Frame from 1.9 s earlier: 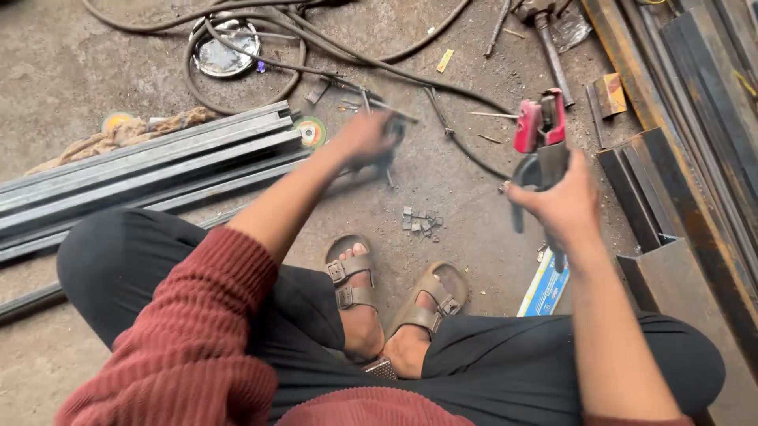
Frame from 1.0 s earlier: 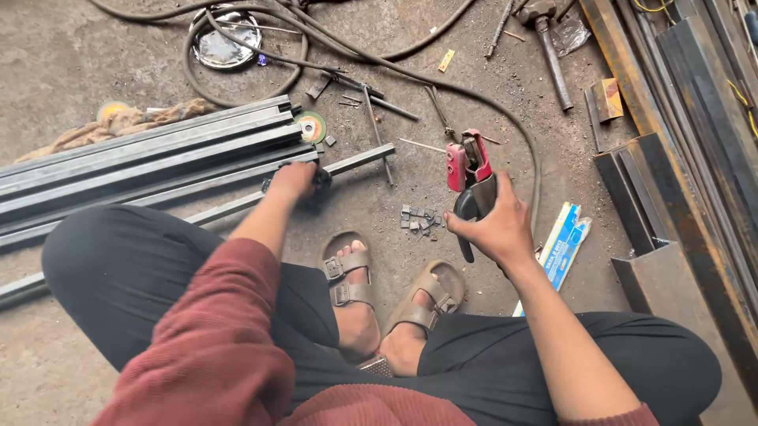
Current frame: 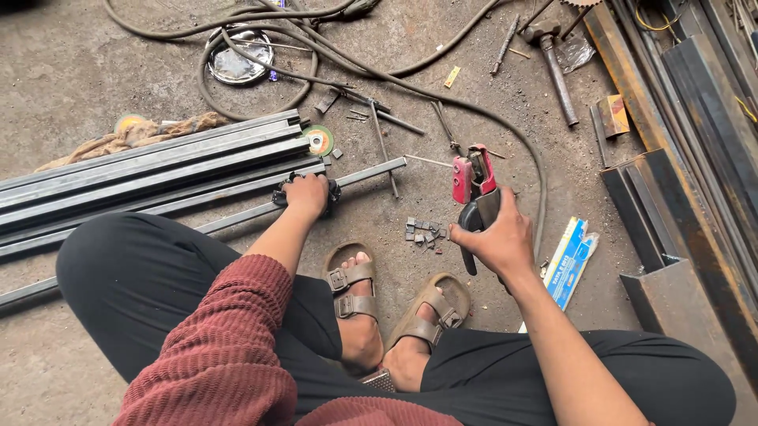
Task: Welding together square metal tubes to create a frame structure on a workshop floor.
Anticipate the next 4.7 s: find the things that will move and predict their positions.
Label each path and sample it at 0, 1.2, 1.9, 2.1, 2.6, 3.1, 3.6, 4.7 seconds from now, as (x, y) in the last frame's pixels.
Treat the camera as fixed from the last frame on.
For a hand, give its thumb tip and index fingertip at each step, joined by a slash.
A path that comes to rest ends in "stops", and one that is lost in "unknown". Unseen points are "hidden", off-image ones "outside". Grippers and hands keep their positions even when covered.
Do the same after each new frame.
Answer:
black welding goggles: (308, 191) (331, 182) stops
left hand: (321, 187)/(319, 185) (350, 179)/(348, 178) stops

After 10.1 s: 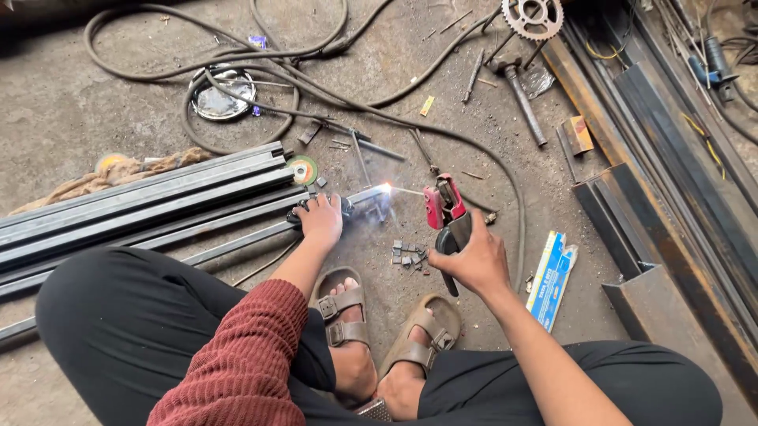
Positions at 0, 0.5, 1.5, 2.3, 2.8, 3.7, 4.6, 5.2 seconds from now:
black welding goggles: (320, 212) (306, 218) (333, 212) stops
left hand: (334, 210)/(332, 197) (334, 211)/(333, 197) (337, 223)/(330, 205) (331, 220)/(332, 204) (330, 219)/(330, 205) (330, 220)/(331, 205) stops

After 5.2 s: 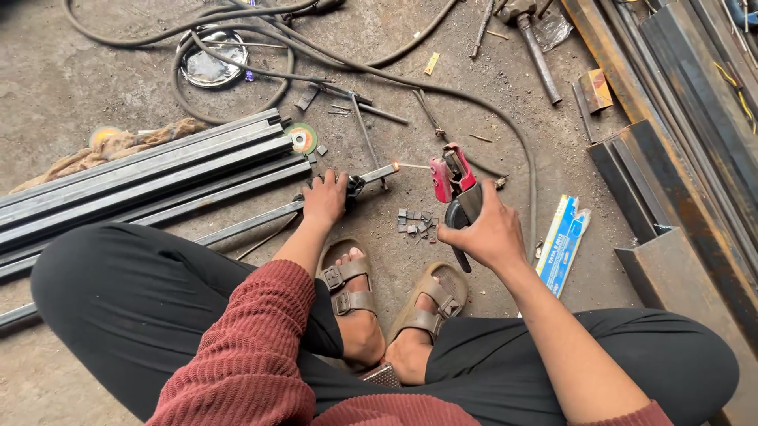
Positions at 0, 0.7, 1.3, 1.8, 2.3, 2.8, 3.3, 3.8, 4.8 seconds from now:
red and black electrode holder: (462, 193) (463, 195) (469, 192) (464, 190) (466, 189) (463, 187) (463, 185) (477, 175) (485, 181)
black welding goggles: (340, 189) (339, 191) (338, 185) (339, 180) (338, 180) (336, 182) (338, 177) (337, 178) (325, 162)
long square metal tube: (217, 235) (216, 237) (217, 229) (216, 227) (213, 230) (214, 229) (213, 224) (213, 227) (34, 285)
left hand: (337, 198)/(343, 174) (340, 196)/(343, 175) (335, 192)/(335, 168) (334, 188)/(336, 168) (332, 191)/(334, 171) (331, 191)/(331, 169) (332, 188)/(333, 169) (333, 187)/(333, 168) (314, 152)/(312, 149)
right hand: (439, 228)/(475, 190) (442, 231)/(479, 191) (442, 226)/(476, 186) (438, 223)/(473, 188) (438, 224)/(470, 191) (436, 223)/(474, 182) (436, 221)/(469, 188) (442, 206)/(485, 169) (486, 203)/(502, 181)

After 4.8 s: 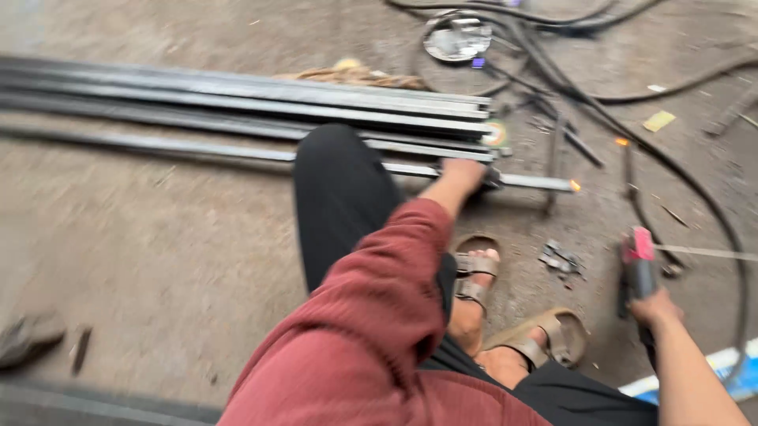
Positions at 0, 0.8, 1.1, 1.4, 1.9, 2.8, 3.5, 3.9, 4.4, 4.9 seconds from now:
red and black electrode holder: (640, 275) (633, 278) (630, 278) (628, 271) (655, 243) (696, 272) stops
black welding goggles: (480, 179) (400, 138) (406, 150) (406, 149) (486, 161) (523, 190) (447, 190) (489, 176) (567, 150) (598, 147)
long square metal tube: (278, 155) (245, 151) (245, 151) (245, 151) (245, 151) (245, 151) (245, 151) (245, 151) hidden hidden
long square metal tube: (255, 128) (255, 128) (333, 135) (355, 138) (397, 154) (396, 162) (396, 162) (396, 162) (426, 169) (426, 171)
thin bent metal rod: (492, 177) (492, 177) (492, 177) (492, 177) (492, 177) (492, 177) (492, 177) (622, 183) outside outside
small square metal cap: hidden hidden hidden hidden hidden hidden hidden (583, 218) (582, 201) (576, 201)
left hand: (475, 165)/(473, 163) (424, 129)/(422, 131) (435, 148)/(433, 149) (432, 156)/(431, 154) (496, 173)/(505, 169) (521, 191)/(522, 183) (454, 204)/(452, 204) (491, 211)/(497, 203) (577, 141)/(567, 146) (619, 130)/(602, 138)
right hand: (626, 301)/(659, 289) (630, 307)/(655, 298) (627, 310)/(650, 299) (622, 302)/(643, 294) (645, 279)/(666, 274) (559, 218)/(578, 196) (543, 256)/(549, 247) (583, 216)/(584, 215) (580, 204)/(582, 197) (573, 206)/(576, 193)

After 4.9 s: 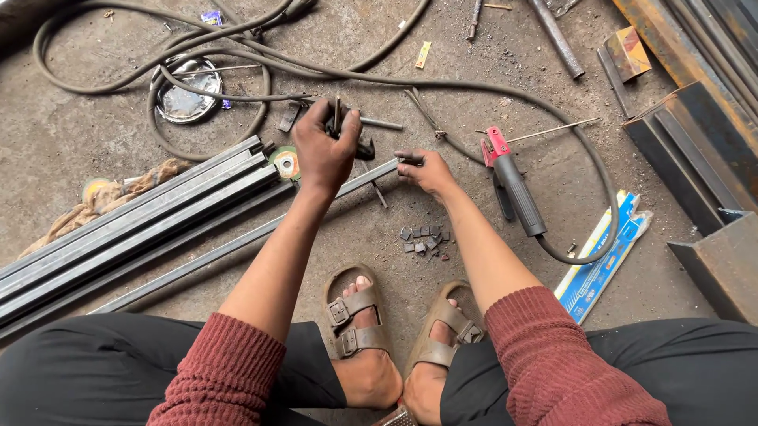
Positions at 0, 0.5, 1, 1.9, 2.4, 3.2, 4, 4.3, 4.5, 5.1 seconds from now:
black welding goggles: (349, 136) (360, 109) (387, 98) (412, 112) (426, 123) (436, 122) (428, 121) (426, 122) (423, 116) (429, 116)
long square metal tube: (231, 246) (228, 252) (226, 253) (222, 258) (221, 261) (221, 258) (226, 254) stops
thin bent metal rod: (338, 117) (315, 75) (336, 57) (362, 76) (381, 84) (389, 84) (388, 89) (390, 89) (385, 80) (398, 80)
left hand: (353, 110)/(347, 125) (353, 72)/(351, 89) (386, 60)/(381, 74) (413, 77)/(405, 90) (445, 83)/(425, 101) (455, 84)/(436, 98) (449, 86)/(422, 99) (445, 86)/(420, 97) (439, 84)/(412, 94) (427, 100)/(425, 100)
right hand: (399, 167)/(395, 154) (398, 174)/(391, 160) (397, 178)/(389, 164) (393, 180)/(389, 171) (393, 183)/(390, 175) (391, 179)/(391, 170) (418, 169)/(413, 153) (398, 180)/(394, 165) (392, 175)/(387, 165) (391, 174)/(388, 169)

